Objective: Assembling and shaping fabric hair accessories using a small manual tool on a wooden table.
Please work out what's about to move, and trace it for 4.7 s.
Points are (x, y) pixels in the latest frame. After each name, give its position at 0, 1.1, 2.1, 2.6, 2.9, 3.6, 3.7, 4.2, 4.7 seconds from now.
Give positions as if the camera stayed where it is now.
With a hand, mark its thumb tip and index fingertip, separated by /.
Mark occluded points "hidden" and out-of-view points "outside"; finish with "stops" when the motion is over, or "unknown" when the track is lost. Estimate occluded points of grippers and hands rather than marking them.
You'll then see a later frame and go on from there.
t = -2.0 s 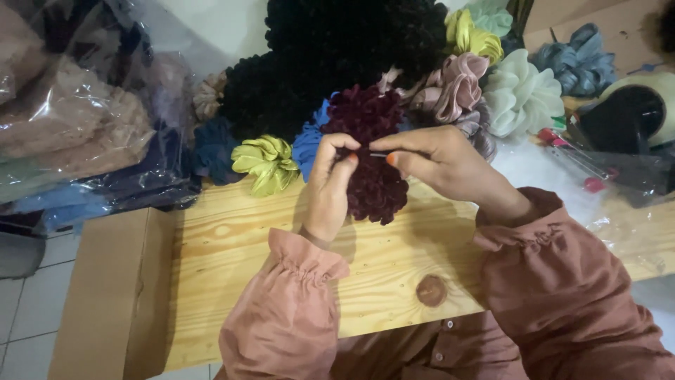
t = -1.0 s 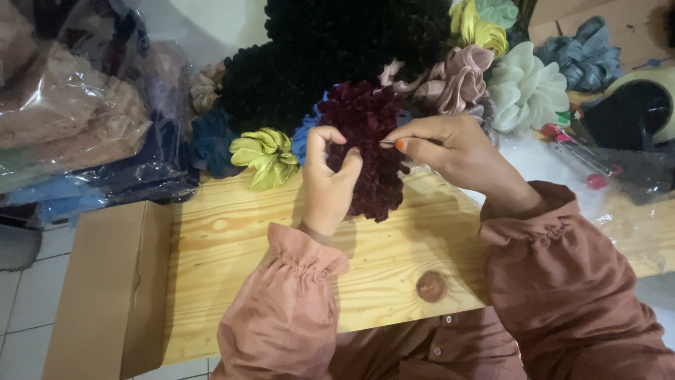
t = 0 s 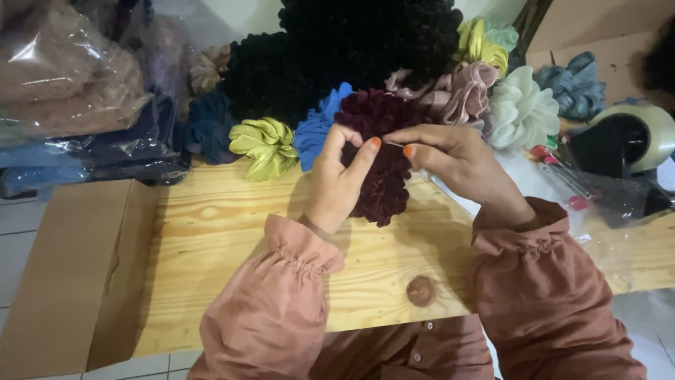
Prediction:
small thin metal hand tool: (398, 146) (394, 143) (409, 134) (393, 157) (397, 148) (398, 137) (399, 136) (398, 143) (393, 154)
left hand: (372, 143)/(362, 143) (359, 148)/(355, 127) (352, 149)/(337, 101) (362, 138)/(358, 134) (365, 147)/(355, 139) (367, 150)/(351, 94) (374, 154)/(366, 106) (362, 155)/(362, 142) (365, 138)/(358, 152)
right hand: (406, 147)/(388, 134) (404, 146)/(387, 135) (418, 139)/(401, 125) (404, 155)/(382, 137) (408, 151)/(386, 134) (411, 142)/(393, 129) (412, 140)/(394, 129) (408, 144)/(392, 132) (404, 156)/(386, 142)

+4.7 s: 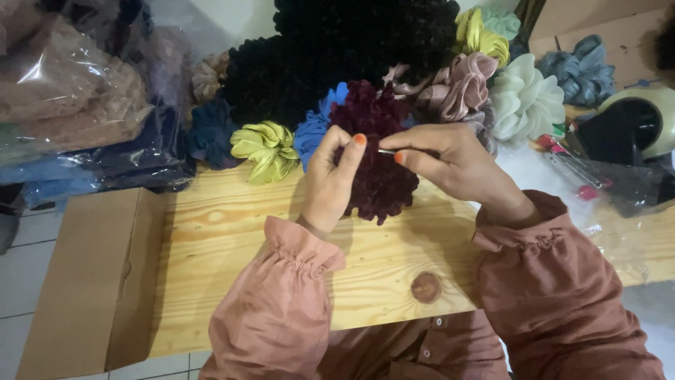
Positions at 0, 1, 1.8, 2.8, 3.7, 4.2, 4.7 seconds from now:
small thin metal hand tool: (388, 152) (401, 132) (396, 134) (393, 143) stops
left hand: (362, 138)/(355, 151) (377, 152)/(358, 150) (375, 152)/(348, 130) (370, 157)/(358, 137) (372, 148)/(353, 148) (369, 159)/(356, 132) (381, 162)/(363, 136)
right hand: (399, 154)/(381, 141) (409, 134)/(392, 119) (403, 138)/(389, 127) (400, 143)/(384, 134) (404, 142)/(388, 134) (401, 145)/(386, 133) (400, 150)/(386, 143)

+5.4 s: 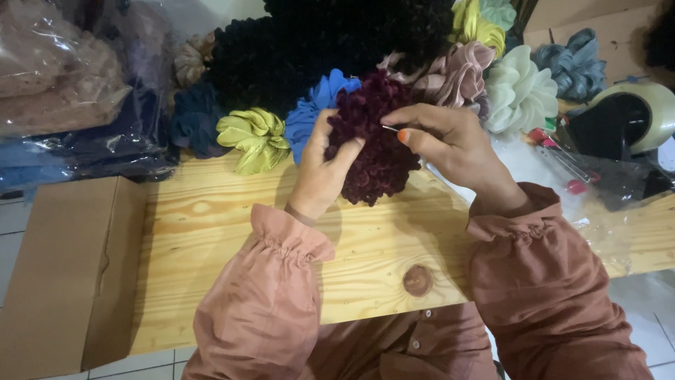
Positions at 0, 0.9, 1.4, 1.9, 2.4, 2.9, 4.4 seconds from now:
left hand: (363, 137)/(354, 120) (371, 139)/(366, 123) (371, 137)/(366, 130) (358, 138)/(346, 123) (366, 144)/(368, 125) (374, 155)/(372, 148) (373, 146)/(352, 128)

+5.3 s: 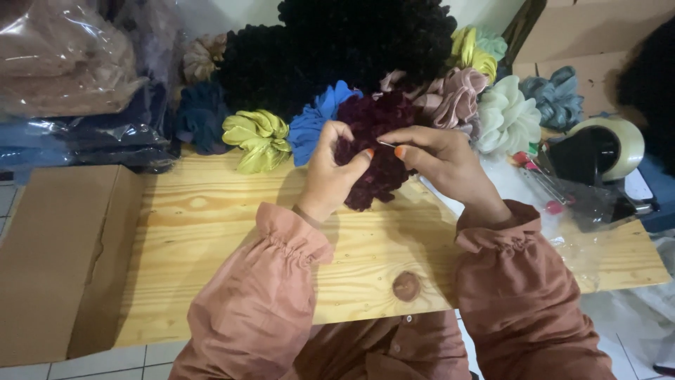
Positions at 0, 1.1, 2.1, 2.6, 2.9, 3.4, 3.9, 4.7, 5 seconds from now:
small thin metal hand tool: (388, 145) (384, 162) (403, 143) (393, 142) (393, 143) (397, 149) (389, 158) (393, 147) (394, 145)
right hand: (397, 149)/(381, 135) (392, 163)/(374, 139) (411, 148)/(394, 137) (402, 146)/(391, 147) (401, 149)/(390, 144) (407, 149)/(388, 128) (399, 159)/(380, 131) (401, 150)/(386, 136) (403, 147)/(389, 137)

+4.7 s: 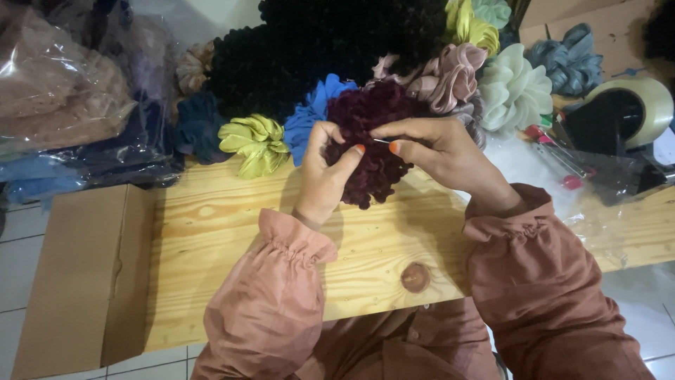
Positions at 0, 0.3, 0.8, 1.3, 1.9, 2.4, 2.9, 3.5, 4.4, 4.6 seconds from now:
small thin metal hand tool: (383, 141) (384, 139) (378, 150) (388, 135) (389, 135) (391, 135) (400, 129) (392, 136) (394, 132) (396, 125)
left hand: (357, 148)/(339, 141) (352, 147)/(333, 139) (353, 153)/(357, 112) (342, 150)/(344, 129) (338, 142)/(344, 135) (366, 152)/(352, 146) (365, 148)/(355, 152) (354, 141)/(332, 148) (372, 154)/(344, 137) (373, 154)/(337, 99)
right hand: (392, 144)/(374, 130) (393, 141)/(377, 131) (388, 151)/(372, 137) (399, 140)/(381, 132) (399, 137)/(383, 133) (399, 139)/(384, 131) (406, 136)/(390, 126) (400, 137)/(386, 131) (403, 134)/(388, 130) (408, 131)/(393, 124)

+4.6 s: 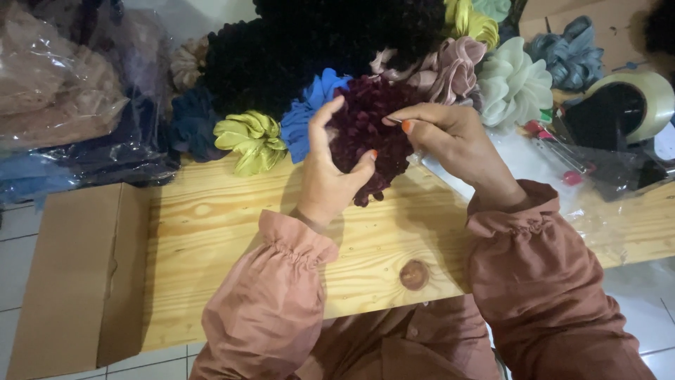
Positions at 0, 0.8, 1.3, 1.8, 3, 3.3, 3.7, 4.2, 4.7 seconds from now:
burgundy ruffled fabric hair accessory: (372, 137) (378, 141) (374, 143) (378, 145) (368, 147) (371, 149) stops
small thin metal hand tool: (395, 121) (392, 127) (393, 131) (391, 130) (397, 137) (387, 146) (387, 142) (388, 137) (390, 130)
left hand: (372, 151)/(335, 95) (371, 160)/(372, 141) (370, 149)/(353, 145) (389, 163)/(370, 157) (354, 147)/(335, 100) (361, 148)/(346, 108) (356, 139)/(346, 118) (343, 138)/(339, 123) (344, 141)/(343, 123)
right hand: (407, 128)/(392, 120) (400, 130)/(385, 124) (402, 133)/(387, 130) (398, 134)/(384, 131) (400, 139)/(386, 125) (395, 146)/(377, 127) (399, 147)/(380, 135) (396, 139)/(378, 137) (399, 133)/(382, 131)

